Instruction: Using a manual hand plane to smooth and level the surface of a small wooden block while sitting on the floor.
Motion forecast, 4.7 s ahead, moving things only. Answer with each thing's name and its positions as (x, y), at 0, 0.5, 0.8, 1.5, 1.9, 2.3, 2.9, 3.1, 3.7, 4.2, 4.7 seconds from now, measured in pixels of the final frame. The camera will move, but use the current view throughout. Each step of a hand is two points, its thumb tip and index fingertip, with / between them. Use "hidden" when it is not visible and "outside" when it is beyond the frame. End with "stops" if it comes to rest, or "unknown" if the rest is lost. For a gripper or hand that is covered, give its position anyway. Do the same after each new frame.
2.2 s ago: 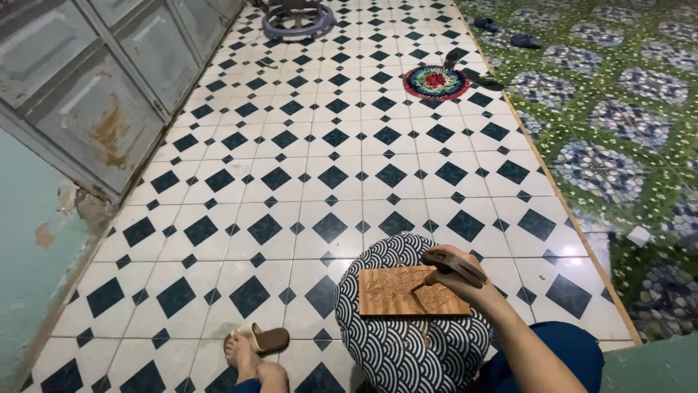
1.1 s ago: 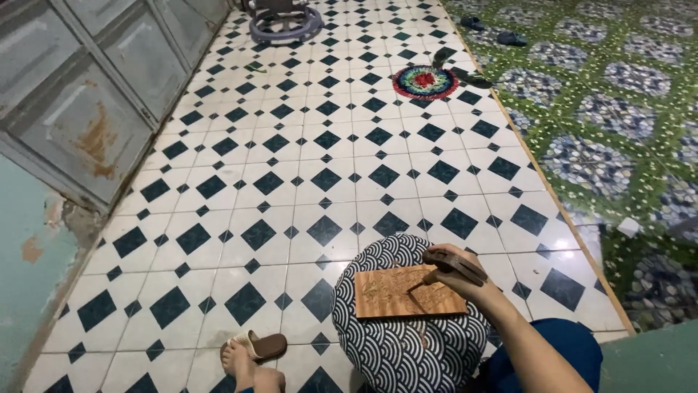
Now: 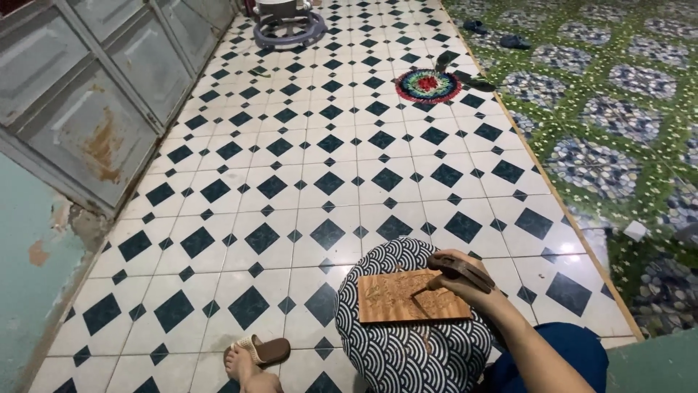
dark wooden mallet: (462, 271) (458, 269) (451, 269) (440, 277) (442, 272) (442, 273) (459, 281) (461, 279) (452, 286) (448, 297) (460, 288)
chisel with wooden handle: (431, 285) (428, 284) (424, 285) (414, 287) (416, 282) (411, 284) (420, 284) (421, 283) (421, 297) (420, 306) (428, 293)
left hand: (245, 347)/(233, 348) (254, 350)/(226, 350) (253, 365)/(251, 369) (429, 299)/(422, 283) (420, 296)/(422, 289) (424, 295)/(423, 289) (428, 289)/(427, 289) (430, 287)/(426, 288) (435, 293)/(432, 287) (425, 282)/(431, 287) (437, 284)/(437, 284)
right hand: (431, 283)/(429, 259) (430, 280)/(428, 255) (427, 278)/(421, 256) (424, 283)/(410, 261) (423, 279)/(414, 258) (423, 281)/(412, 261) (430, 283)/(427, 265) (428, 283)/(425, 263) (421, 290)/(424, 269) (420, 293)/(420, 276) (432, 292)/(424, 275)

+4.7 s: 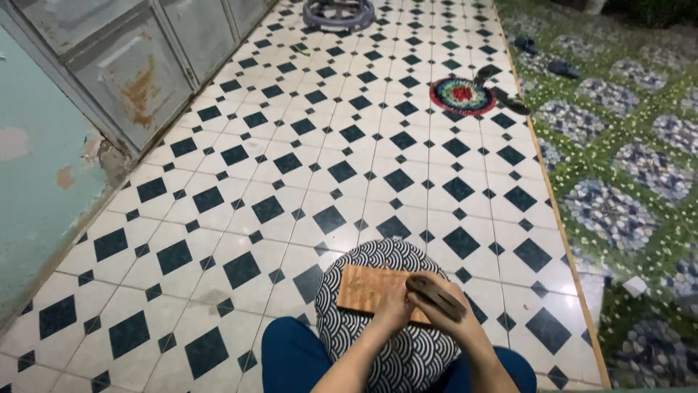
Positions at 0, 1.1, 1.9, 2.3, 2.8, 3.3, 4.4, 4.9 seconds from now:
dark wooden mallet: (436, 297) (435, 294) (452, 300) (437, 303) (440, 297) (433, 299) stops
chisel with wooden handle: (408, 295) (404, 292) (405, 287) (400, 290) (402, 297) (397, 288) (380, 278) (396, 286)
left hand: (418, 289)/(419, 289) (415, 288)/(415, 284) (415, 288)/(408, 285) (404, 290)/(406, 290) (412, 296)/(409, 295) (406, 292)/(405, 287) (392, 280)/(386, 273) (402, 293)/(400, 291)
right hand: (410, 294)/(406, 278) (403, 293)/(403, 287) (424, 299)/(424, 282) (413, 300)/(410, 283) (407, 298)/(406, 277) (405, 299)/(404, 278) (413, 308)/(410, 295) (413, 306)/(415, 303)

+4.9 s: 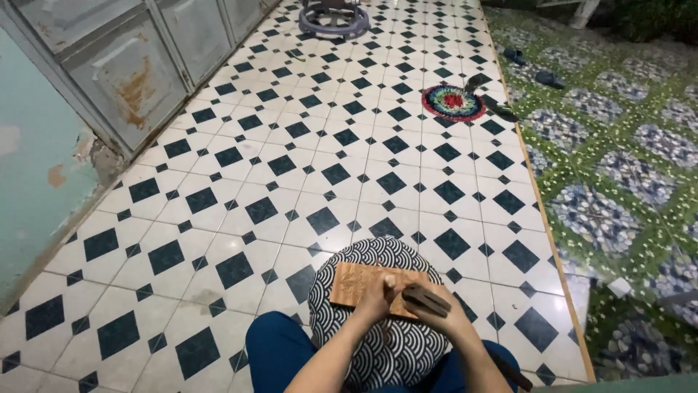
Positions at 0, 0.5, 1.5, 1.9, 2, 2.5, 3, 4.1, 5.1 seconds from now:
dark wooden mallet: (426, 299) (432, 302) (431, 297) (437, 291) (424, 291) (422, 300) (442, 294) (414, 290) (437, 303)
chisel with wooden handle: (388, 285) (376, 278) (391, 293) (390, 294) (388, 292) (392, 300) (385, 290) (382, 289) (405, 303)
left hand: (394, 292)/(392, 290) (389, 281)/(384, 281) (394, 292)/(395, 295) (398, 294)/(393, 298) (400, 292)/(396, 298) (402, 299)/(401, 305) (394, 295)/(390, 289) (394, 295)/(387, 293) (406, 309)/(406, 310)
right hand: (405, 303)/(406, 300) (408, 304)/(410, 301) (403, 302)/(404, 295) (402, 289)/(404, 275) (393, 293)/(395, 279) (397, 300)/(404, 283) (412, 290)/(413, 276) (387, 280)/(388, 278) (410, 296)/(412, 290)

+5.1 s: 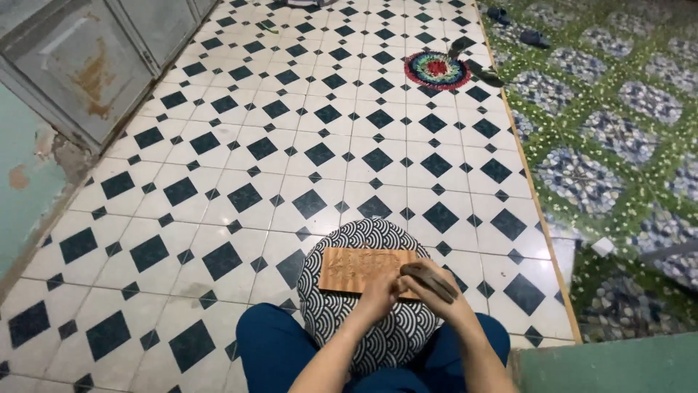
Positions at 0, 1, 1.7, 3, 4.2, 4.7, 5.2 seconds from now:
dark wooden mallet: (429, 282) (438, 272) (431, 293) (413, 288) (417, 281) (430, 290) (421, 295)
chisel with wooden handle: (397, 282) (390, 276) (378, 272) (388, 280) (385, 275) (385, 273) (365, 267)
left hand: (399, 288)/(399, 289) (398, 280)/(389, 278) (391, 270)/(385, 270) (399, 288)/(399, 279) (395, 276)/(391, 277) (393, 274)/(389, 279) (381, 266)/(375, 264)
right hand: (401, 278)/(403, 270) (408, 267)/(412, 252) (405, 291)/(408, 288) (386, 282)/(391, 277) (391, 285)/(393, 271) (403, 292)/(405, 278) (396, 296)/(405, 265)

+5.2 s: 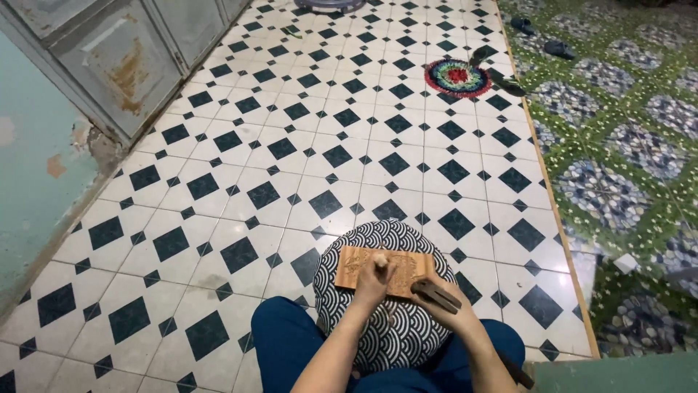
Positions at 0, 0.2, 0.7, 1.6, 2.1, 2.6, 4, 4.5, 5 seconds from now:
dark wooden mallet: (436, 295) (438, 289) (444, 286) (429, 278) (424, 283) (440, 276) (434, 283) (428, 293) (427, 282)
chisel with wooden handle: (381, 265) (395, 272) (404, 281) (397, 278) (384, 267) (393, 271) (397, 282) (373, 265) (394, 276)
left hand: (396, 265)/(391, 263) (403, 273)/(399, 273) (414, 282)/(414, 281) (411, 278)/(400, 284) (395, 267)/(389, 266) (403, 277)/(401, 275) (407, 280)/(408, 279) (388, 268)/(381, 263) (400, 279)/(398, 280)
right hand: (410, 294)/(421, 264) (412, 291)/(414, 278) (413, 287)/(415, 277) (398, 280)/(403, 266) (398, 288)/(400, 275) (408, 276)/(410, 260) (408, 281)/(409, 268) (400, 299)/(408, 294) (403, 283)/(403, 268)

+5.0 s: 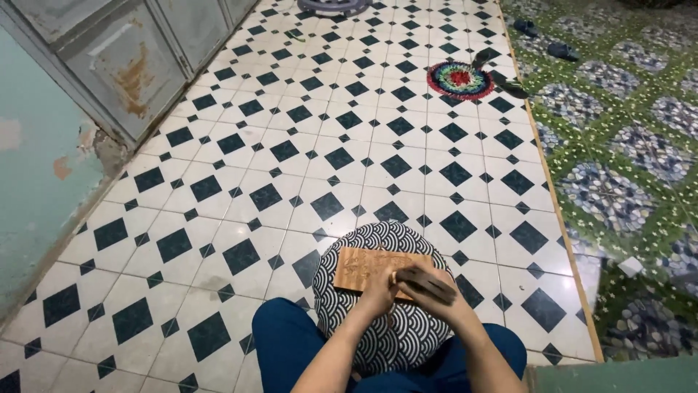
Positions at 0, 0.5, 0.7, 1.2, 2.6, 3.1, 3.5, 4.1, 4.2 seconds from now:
chisel with wooden handle: (393, 278) (381, 265) (386, 270) (383, 269) (391, 278) (371, 266) (394, 274) (385, 272) (364, 270)
left hand: (399, 281)/(397, 282) (394, 269)/(386, 269) (399, 276)/(389, 272) (391, 269)/(389, 270) (398, 281)/(393, 281) (386, 270)/(378, 269) (400, 283)/(398, 276) (397, 277)/(390, 275) (382, 266)/(378, 268)
right hand: (401, 285)/(401, 270) (393, 276)/(398, 263) (395, 281)/(400, 264) (397, 287)/(399, 274) (398, 275)/(407, 275) (395, 286)/(405, 292) (400, 280)/(403, 259) (399, 287)/(407, 283) (401, 290)/(409, 286)

